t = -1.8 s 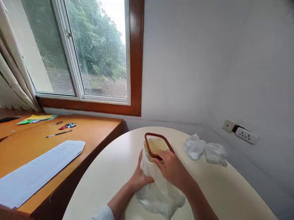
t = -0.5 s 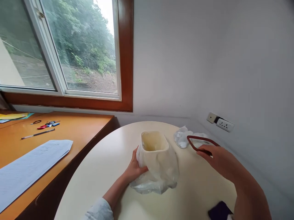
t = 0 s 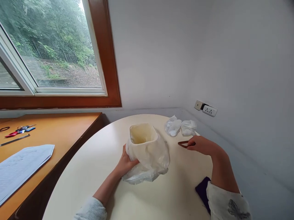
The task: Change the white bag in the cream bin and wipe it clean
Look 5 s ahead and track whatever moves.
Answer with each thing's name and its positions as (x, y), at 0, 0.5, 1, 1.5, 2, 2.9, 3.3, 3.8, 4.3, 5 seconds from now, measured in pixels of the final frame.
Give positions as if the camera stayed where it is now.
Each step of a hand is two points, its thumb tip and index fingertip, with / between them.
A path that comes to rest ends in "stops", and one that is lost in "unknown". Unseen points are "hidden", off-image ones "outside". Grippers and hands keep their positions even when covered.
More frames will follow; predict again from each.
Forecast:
brown bin rim ring: (189, 145) (192, 162) stops
white plastic bin liner: (147, 158) (147, 157) (146, 159) (145, 159) (144, 151) (143, 140) (144, 141) (144, 134) (142, 122) (135, 122)
left hand: (140, 158)/(132, 143) (140, 157)/(133, 142) (125, 153)/(122, 138) (128, 156)/(129, 152) (121, 145)/(122, 147) (113, 127)/(118, 126) (97, 135)/(105, 136) (93, 133)/(84, 135) (80, 92)/(88, 90) (133, 103)/(131, 103)
right hand: (190, 149)/(193, 152) (189, 153)/(192, 156) (173, 143)/(180, 148) (164, 148)/(165, 149) (171, 129)/(167, 132) (171, 120)/(171, 121) (184, 131)/(184, 130) (192, 124)/(190, 117) (192, 98)/(193, 90) (149, 83)/(147, 80)

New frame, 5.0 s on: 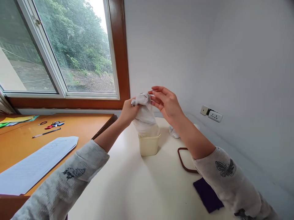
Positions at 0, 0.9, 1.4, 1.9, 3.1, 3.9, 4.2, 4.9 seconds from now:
white plastic bin liner: (144, 116) (131, 113) (128, 128) (124, 136) (104, 174) (108, 158) stops
cream plastic bin: (149, 143) (149, 143) (149, 143) (149, 143) (149, 143) (149, 137) (147, 135) (147, 135)
right hand: (154, 91)/(153, 89) (140, 127)/(140, 126) (159, 122)/(152, 118) (154, 121)/(148, 121) (143, 117)/(137, 111) (155, 153)/(157, 147) (155, 151)/(155, 143) (157, 152)/(155, 143)

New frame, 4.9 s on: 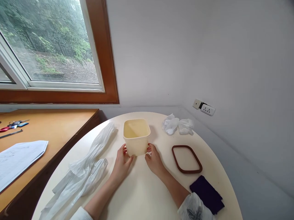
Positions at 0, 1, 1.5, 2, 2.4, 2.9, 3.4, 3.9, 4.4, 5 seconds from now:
knotted white plastic bag: (178, 126) (178, 126) (178, 126) (175, 124) (176, 127) (173, 114) (179, 151) (149, 177) (143, 176) (146, 179)
left hand: (134, 153)/(128, 143) (131, 153)/(128, 147) (128, 153)/(127, 149) (127, 153)/(128, 151) (127, 152)/(128, 151) (125, 152)/(126, 151) (123, 153)/(124, 153) (144, 172)/(146, 171) (136, 169)/(137, 167) (140, 173)/(144, 171)
right hand: (148, 156)/(146, 145) (150, 156)/(147, 146) (151, 157)/(147, 150) (177, 126)/(179, 117) (180, 128)/(180, 127) (179, 107)/(179, 108) (183, 132)/(179, 131) (155, 162)/(147, 163) (148, 179)/(142, 170) (150, 173)/(144, 162)

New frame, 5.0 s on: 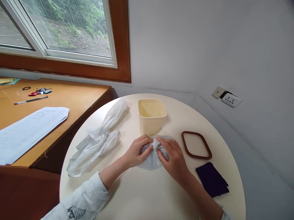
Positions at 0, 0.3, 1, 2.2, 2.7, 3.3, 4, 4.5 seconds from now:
knotted white plastic bag: (155, 153) (155, 153) (155, 155) (153, 161) (151, 158) (150, 161) (150, 165) (149, 163)
left hand: (151, 146)/(155, 146) (153, 149)/(158, 147) (151, 147)/(156, 148) (157, 149)/(153, 155) (153, 140)/(149, 146) (156, 144)/(153, 151) (157, 150)/(146, 156) (148, 141)/(148, 149)
right hand: (160, 148)/(156, 138) (162, 150)/(154, 142) (166, 150)/(162, 149) (165, 155)/(161, 156) (159, 157)/(159, 156) (166, 155)/(162, 156) (162, 159)/(160, 160) (159, 161)/(163, 159)

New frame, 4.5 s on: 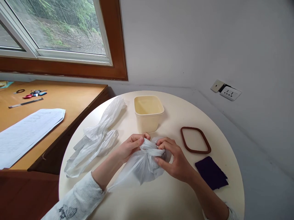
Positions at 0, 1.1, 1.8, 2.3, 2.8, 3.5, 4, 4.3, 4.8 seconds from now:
knotted white plastic bag: (145, 161) (145, 164) (144, 164) (144, 160) (145, 153) (146, 151) (164, 162) (155, 153) (158, 88)
left hand: (144, 139)/(145, 147) (143, 138)/(138, 148) (149, 142)/(143, 152) (145, 135)/(139, 146) (137, 131)/(143, 130) (147, 153)/(153, 145) (154, 155)/(155, 161) (153, 146)/(148, 153) (151, 34)/(152, 46)
right hand: (157, 159)/(160, 156) (157, 163)/(161, 158) (157, 155)/(167, 160) (158, 157)/(164, 160) (166, 144)/(163, 141) (162, 149)/(158, 148) unknown

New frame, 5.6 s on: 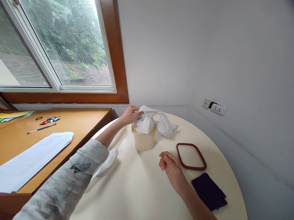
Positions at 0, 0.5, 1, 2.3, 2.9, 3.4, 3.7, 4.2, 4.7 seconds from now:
cream plastic bin: (144, 136) (144, 136) (144, 136) (144, 136) (148, 150) (140, 164) stops
knotted white plastic bag: (151, 122) (149, 123) (152, 126) (161, 133) (155, 135) (144, 142) (144, 133) (145, 133) (142, 121)
left hand: (144, 113)/(142, 116) (143, 118)/(139, 120) (141, 126)/(139, 127) (148, 129)/(146, 131) (133, 147)/(136, 151) (139, 136)/(144, 135) (143, 129)/(142, 134) (138, 129)/(143, 128) (141, 100)/(147, 107)
right hand: (165, 156)/(160, 158) (146, 142)/(142, 130) (139, 131)/(142, 138) (161, 123)/(161, 123) (164, 114)/(160, 112) (149, 118)/(145, 122) (152, 121)/(151, 110) (160, 120)/(157, 117) (151, 100)/(148, 102)

